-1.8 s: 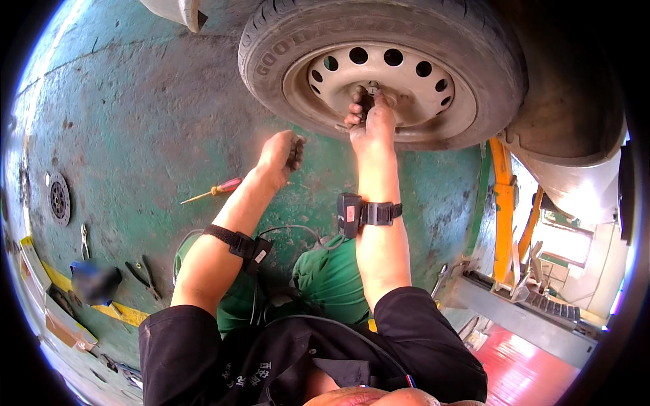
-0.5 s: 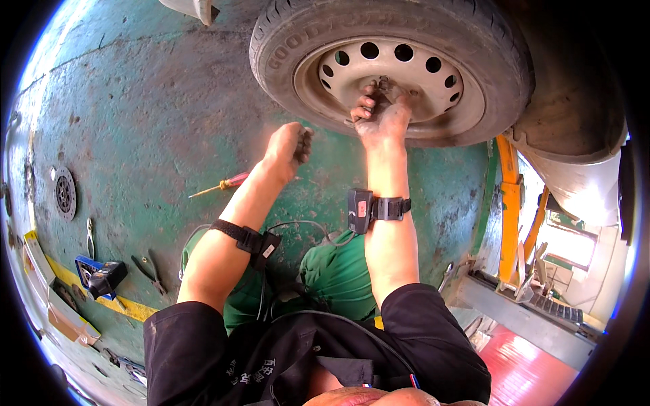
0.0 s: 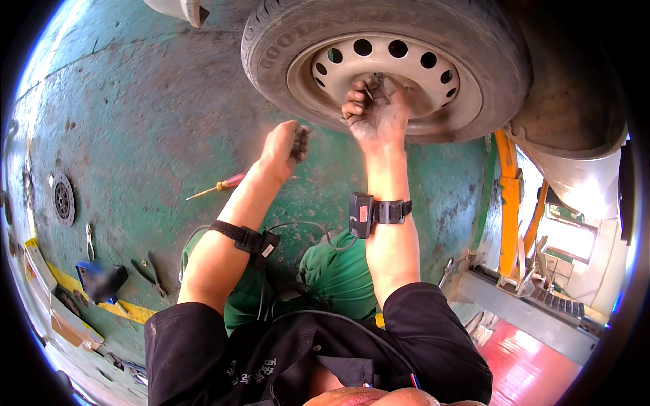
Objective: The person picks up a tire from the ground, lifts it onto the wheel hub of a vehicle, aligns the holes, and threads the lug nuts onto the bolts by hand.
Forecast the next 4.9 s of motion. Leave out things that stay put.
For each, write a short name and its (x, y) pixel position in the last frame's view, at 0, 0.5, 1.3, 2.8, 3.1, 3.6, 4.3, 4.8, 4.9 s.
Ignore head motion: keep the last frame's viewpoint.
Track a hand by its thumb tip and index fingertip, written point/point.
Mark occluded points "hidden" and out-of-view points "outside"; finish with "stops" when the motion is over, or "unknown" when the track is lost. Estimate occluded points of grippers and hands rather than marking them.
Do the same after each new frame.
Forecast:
left hand: (300, 128)/(307, 132) (298, 137)/(303, 139) (312, 141)/(318, 144) (315, 142)/(322, 145) (316, 142)/(322, 145) (316, 141)/(322, 144) (318, 140)/(324, 144) stops
right hand: (386, 83)/(369, 84) (408, 105)/(406, 103) (400, 93)/(410, 90) (405, 90)/(410, 95) (401, 91)/(407, 94) (412, 91)/(394, 99) (414, 93)/(406, 92) stops

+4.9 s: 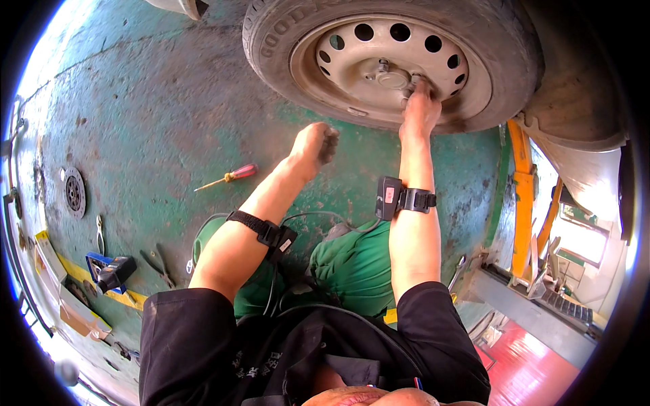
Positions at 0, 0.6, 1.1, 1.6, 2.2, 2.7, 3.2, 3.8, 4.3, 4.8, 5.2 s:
metal lug nut: hidden hidden hidden hidden hidden hidden hidden (338, 110) (338, 112) (363, 104) (368, 96)
left hand: (329, 132)/(335, 135) (334, 124)/(339, 130) (335, 119)/(339, 126) (336, 121)/(340, 127) (338, 122)/(342, 128) (337, 120)/(342, 129) (338, 122)/(345, 133) (328, 107)/(338, 115) (335, 123)/(341, 118) (325, 121)/(327, 113) (320, 123)/(321, 127)
right hand: (424, 78)/(416, 80) (423, 77)/(419, 79) (424, 71)/(420, 82) (426, 67)/(416, 75) (429, 69)/(419, 76) (425, 70)/(422, 67) (426, 73)/(422, 73) (332, 115)/(335, 108) (334, 114)/(343, 117) (368, 95)/(363, 99) (375, 93)/(373, 90)

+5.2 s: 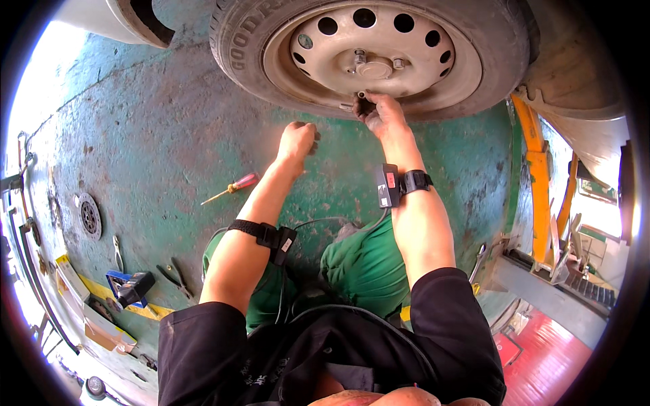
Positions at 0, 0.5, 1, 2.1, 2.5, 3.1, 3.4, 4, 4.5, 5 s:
metal lug nut: (361, 95) (363, 97) (384, 87) (392, 82) (390, 77) stops
left hand: (314, 128)/(316, 132) (323, 116)/(318, 127) (343, 99)/(333, 119) (357, 89)/(348, 103) stops
right hand: (366, 91)/(364, 89) (368, 92)/(364, 93) (384, 87)/(382, 87) (400, 82)/(399, 81) (396, 78)/(397, 76) (397, 77)/(391, 75) (396, 77)/(382, 80) (399, 74)/(385, 77) stops

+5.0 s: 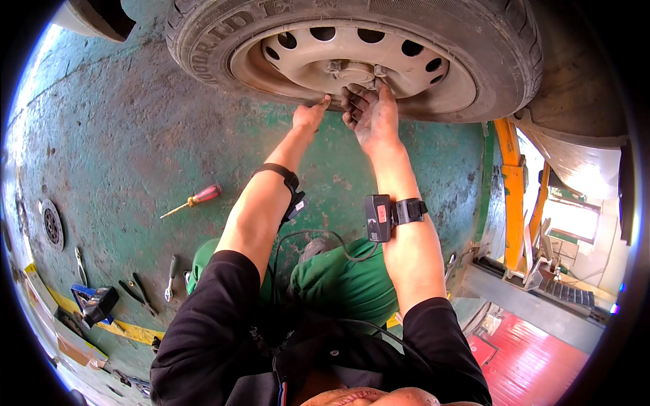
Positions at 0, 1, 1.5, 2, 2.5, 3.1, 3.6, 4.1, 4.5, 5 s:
metal lug nut: hidden hidden hidden hidden (323, 117) (343, 92) (337, 87) stops
left hand: (331, 96)/(317, 107) (332, 95)/(318, 106) (332, 96)/(318, 108) (331, 96)/(317, 106) (315, 99)/(328, 115) (286, 105)/(283, 115) (296, 102)/(280, 111) (307, 105)/(294, 120) stops
right hand: (382, 82)/(362, 82) (383, 89)/(362, 88) (389, 85)/(363, 85) (382, 89)/(361, 93) (322, 129)/(332, 117) (344, 90)/(343, 86) (340, 86)/(346, 77) (342, 86)/(347, 77) (347, 84)/(348, 79) (348, 85)/(344, 78)

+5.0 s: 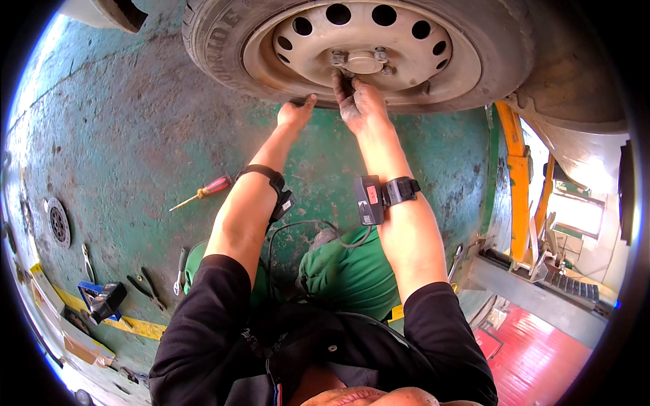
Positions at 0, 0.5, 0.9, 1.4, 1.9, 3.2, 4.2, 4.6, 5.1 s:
left hand: (315, 96)/(301, 109) (314, 97)/(300, 104) (317, 96)/(303, 103) (317, 96)/(304, 108) (316, 95)/(304, 108) (314, 95)/(303, 107) (319, 98)/(305, 110) (323, 98)/(308, 108) (329, 84)/(330, 92)
right hand: (355, 76)/(351, 70) (358, 76)/(342, 73) (363, 76)/(340, 77) (363, 75)/(344, 78) (358, 76)/(342, 76) (355, 77)/(340, 78) (389, 69)/(381, 70) (395, 69)/(383, 75) (378, 53)/(377, 65)

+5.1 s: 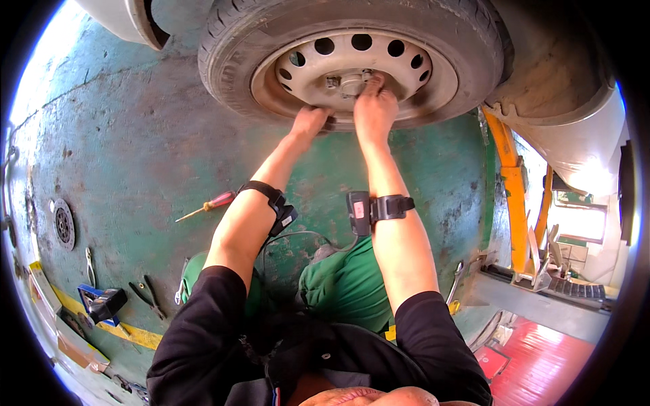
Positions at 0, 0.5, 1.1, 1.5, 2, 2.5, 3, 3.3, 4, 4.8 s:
left hand: (329, 107)/(330, 114) (336, 92)/(339, 86) (338, 96)/(335, 78) (337, 103)/(328, 76) (336, 109)/(328, 81) (334, 113)/(331, 81) (330, 108)/(321, 75) (338, 109)/(334, 75) (334, 59)/(324, 43) (294, 49)/outside
right hand: (370, 75)/(370, 87) (367, 75)/(377, 82) (381, 73)/(381, 86) (380, 74)/(362, 90) (376, 73)/(373, 85) (375, 73)/(366, 80) (371, 69)/(367, 75) (376, 71)/(369, 77) (387, 93)/(376, 94) (384, 88)/(382, 90)

